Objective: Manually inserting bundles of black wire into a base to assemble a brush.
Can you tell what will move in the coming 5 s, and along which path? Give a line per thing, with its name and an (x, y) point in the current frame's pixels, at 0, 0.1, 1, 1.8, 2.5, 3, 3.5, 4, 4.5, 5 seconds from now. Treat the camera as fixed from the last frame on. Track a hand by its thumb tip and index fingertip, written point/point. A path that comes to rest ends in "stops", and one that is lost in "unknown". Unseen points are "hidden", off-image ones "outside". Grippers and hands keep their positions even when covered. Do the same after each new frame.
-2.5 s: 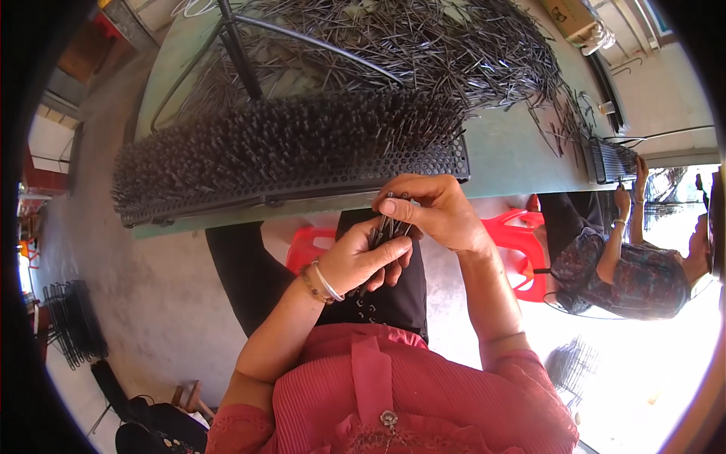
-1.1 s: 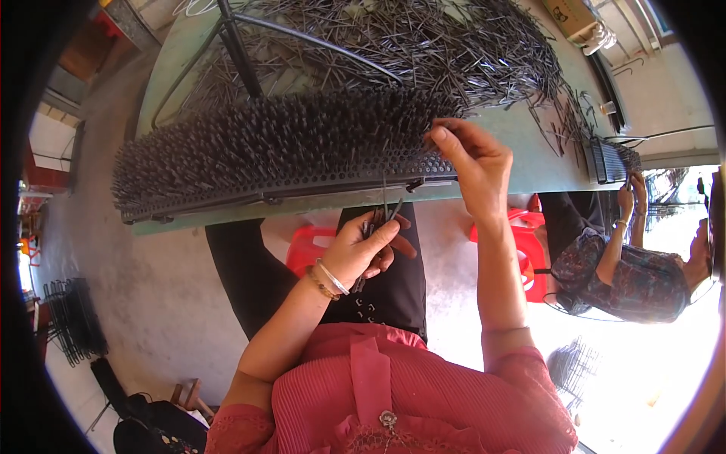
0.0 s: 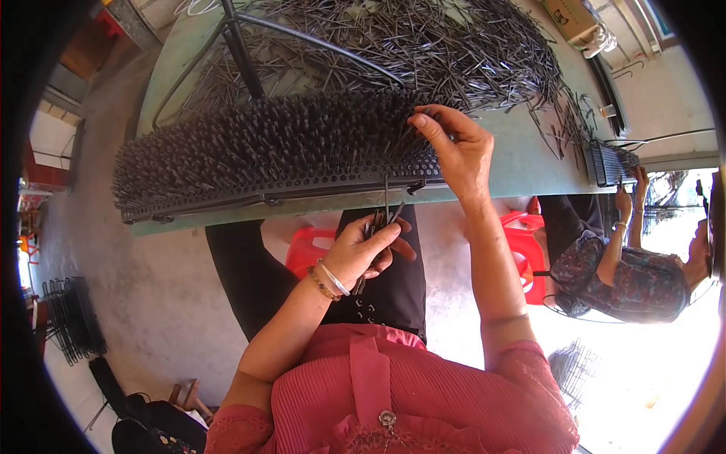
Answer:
bundle of black wires: (379, 233) (379, 233) (380, 236) (388, 235) (375, 241) (359, 238) (363, 239) (366, 240) (368, 240) (377, 241)
left hand: (396, 226)/(405, 229) (395, 226)/(405, 229) (396, 232)/(407, 230) (406, 225)/(419, 226) (388, 220)/(407, 222) (383, 227)/(397, 221) (374, 236)/(393, 221) (375, 235)/(393, 231) (378, 232)/(399, 230) (388, 232)/(408, 231)
right hand: (418, 119)/(419, 110) (418, 119)/(418, 111) (395, 139)/(392, 119) (439, 131)/(444, 115) (412, 157)/(417, 143) (413, 163)/(409, 156) (403, 136)/(413, 126) (383, 148)/(386, 135) (386, 159)/(389, 145) (391, 190)/(384, 197)

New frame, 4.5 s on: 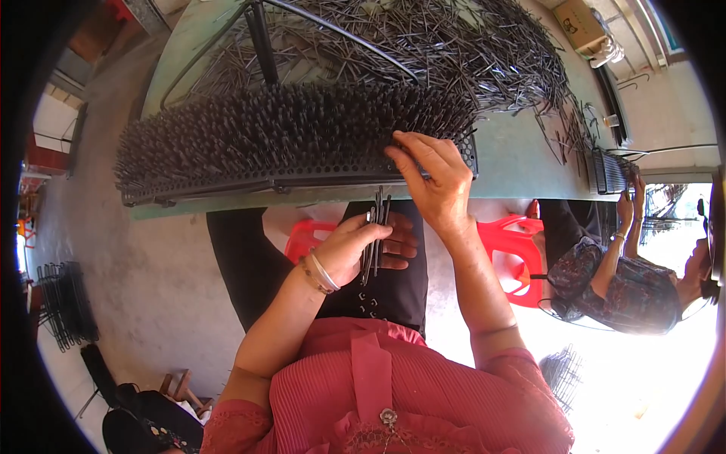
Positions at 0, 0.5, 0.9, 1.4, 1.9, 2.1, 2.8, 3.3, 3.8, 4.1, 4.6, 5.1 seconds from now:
bundle of black wires: (375, 233) (385, 234) (379, 237) (377, 237) (378, 239) (378, 239) (381, 240) (380, 243) (397, 243) (388, 254) (381, 258) (385, 252)
left hand: (386, 226)/(406, 224) (397, 226)/(416, 225) (398, 219)/(415, 223) (396, 221)/(413, 225) (395, 230)/(415, 226) (396, 230)/(416, 226) (396, 231)/(416, 226) (398, 227)/(423, 226) (417, 224)/(438, 221) (401, 244)/(414, 235) (391, 248)/(405, 240) (391, 248)/(408, 247)
right hand: (399, 153)/(403, 139) (402, 184)/(394, 191) (438, 124)/(439, 114) (427, 125)/(432, 112) (416, 140)/(418, 121) (408, 147)/(409, 124) (414, 145)/(417, 126) (414, 148)/(413, 131) (443, 173)/(433, 173) (479, 121)/(474, 113) (469, 120)/(467, 111) (445, 138)/(446, 127)

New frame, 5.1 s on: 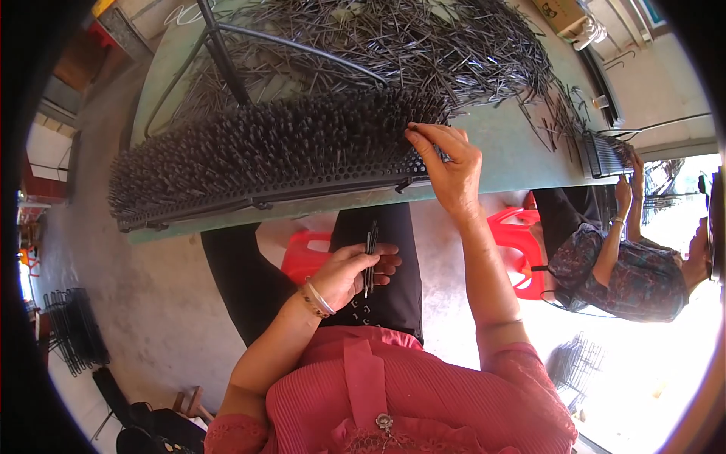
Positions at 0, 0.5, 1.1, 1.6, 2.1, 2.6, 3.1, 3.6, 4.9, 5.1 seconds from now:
bundle of black wires: (370, 259) (375, 251) (367, 246) (364, 244) (351, 246) (351, 246) (358, 223) (367, 194) hidden hidden
left hand: (375, 254)/(393, 251) (380, 250)/(398, 245) (373, 238)/(394, 236) (368, 235)/(392, 234) (357, 229)/(382, 231) (357, 229)/(382, 232) unknown
right hand: (416, 138)/(416, 127) (419, 140)/(419, 124) (417, 136)/(408, 119) (368, 210)/(366, 208) (362, 142)/(362, 133) (355, 153)/(354, 139) (349, 163)/(346, 150) (383, 168)/(379, 160) (470, 144)/(470, 140) (468, 146)/(468, 142)

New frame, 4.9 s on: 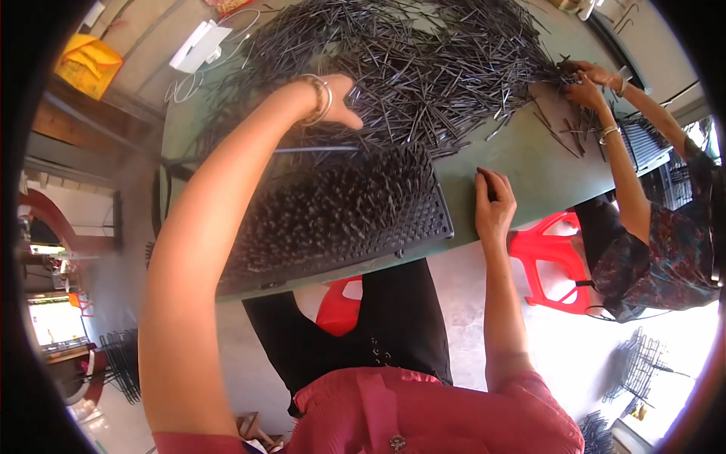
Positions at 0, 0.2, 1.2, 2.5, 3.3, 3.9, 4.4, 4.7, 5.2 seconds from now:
bundle of black wires: hidden hidden hidden (328, 52) (377, 29) (370, 33) (372, 72) (385, 74) (354, 56)
left hand: (360, 125)/(348, 93) (381, 142)/(357, 94) (373, 124)/(342, 93) (339, 28)/(335, 42) (411, 37)/(394, 33) (404, 49)/(394, 43) (403, 102)/(394, 97) (392, 107)/(383, 103) (382, 69)/(380, 67)
right hand: (481, 178)/(482, 172) (480, 181)/(480, 175) (479, 182)/(480, 177) (485, 162)/(481, 157) (407, 46)/(389, 36) (434, 35)/(403, 35) (424, 1)/(405, 20) (460, 18)/(446, 19) (427, 10)/(400, 18)

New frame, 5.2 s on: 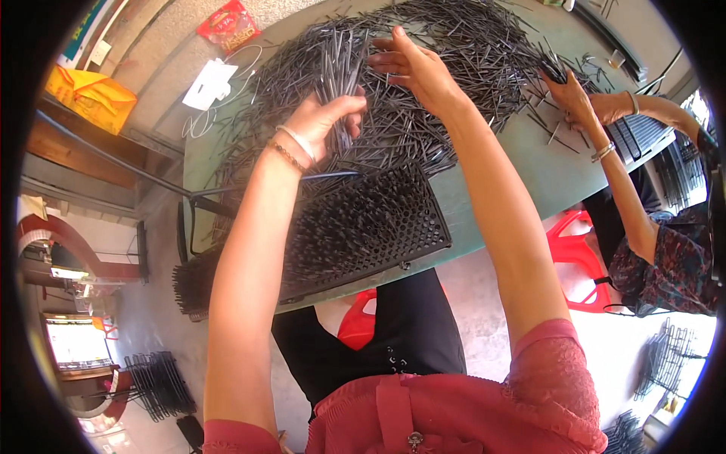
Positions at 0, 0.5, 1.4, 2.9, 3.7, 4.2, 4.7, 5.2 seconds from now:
bundle of black wires: (338, 91) (382, 249) (404, 297) (410, 289) (412, 295) stops
left hand: (364, 100)/(364, 97) (406, 266)/(417, 249) (411, 295)/(426, 289) (422, 308)/(430, 298) (426, 302)/(436, 292) (427, 306)/(432, 293) (424, 307)/(431, 292) (423, 313)/(433, 298)
right hand: (397, 36)/(378, 47) (417, 178)/(406, 167) (419, 174)/(419, 161) (420, 242)/(418, 237) (441, 178)/(445, 166) (431, 188)/(434, 177) (427, 201)/(428, 188) (415, 250)/(417, 251)

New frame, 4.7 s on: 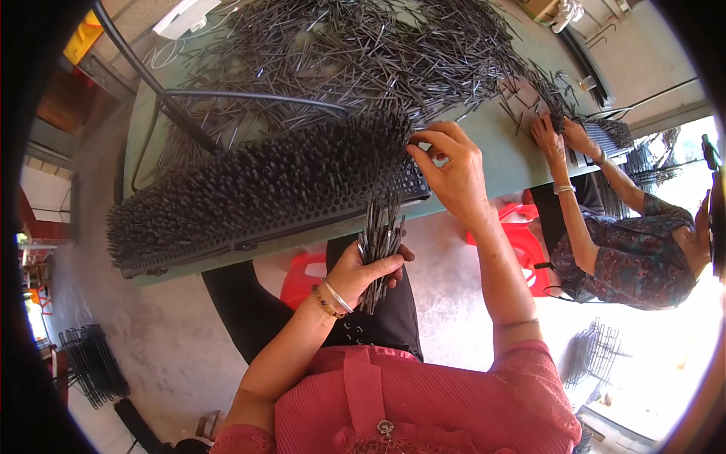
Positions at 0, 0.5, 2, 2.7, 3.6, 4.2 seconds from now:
left hand: (399, 258)/(404, 245) (401, 263)/(409, 249) (391, 245)/(395, 240) (396, 256)/(397, 248) (397, 244)/(401, 236) (399, 251)/(404, 237)
right hand: (416, 149)/(419, 136) (401, 193)/(397, 197) (408, 126)/(405, 116) (380, 162)/(374, 146) (438, 154)/(432, 151) (413, 139)/(415, 131)

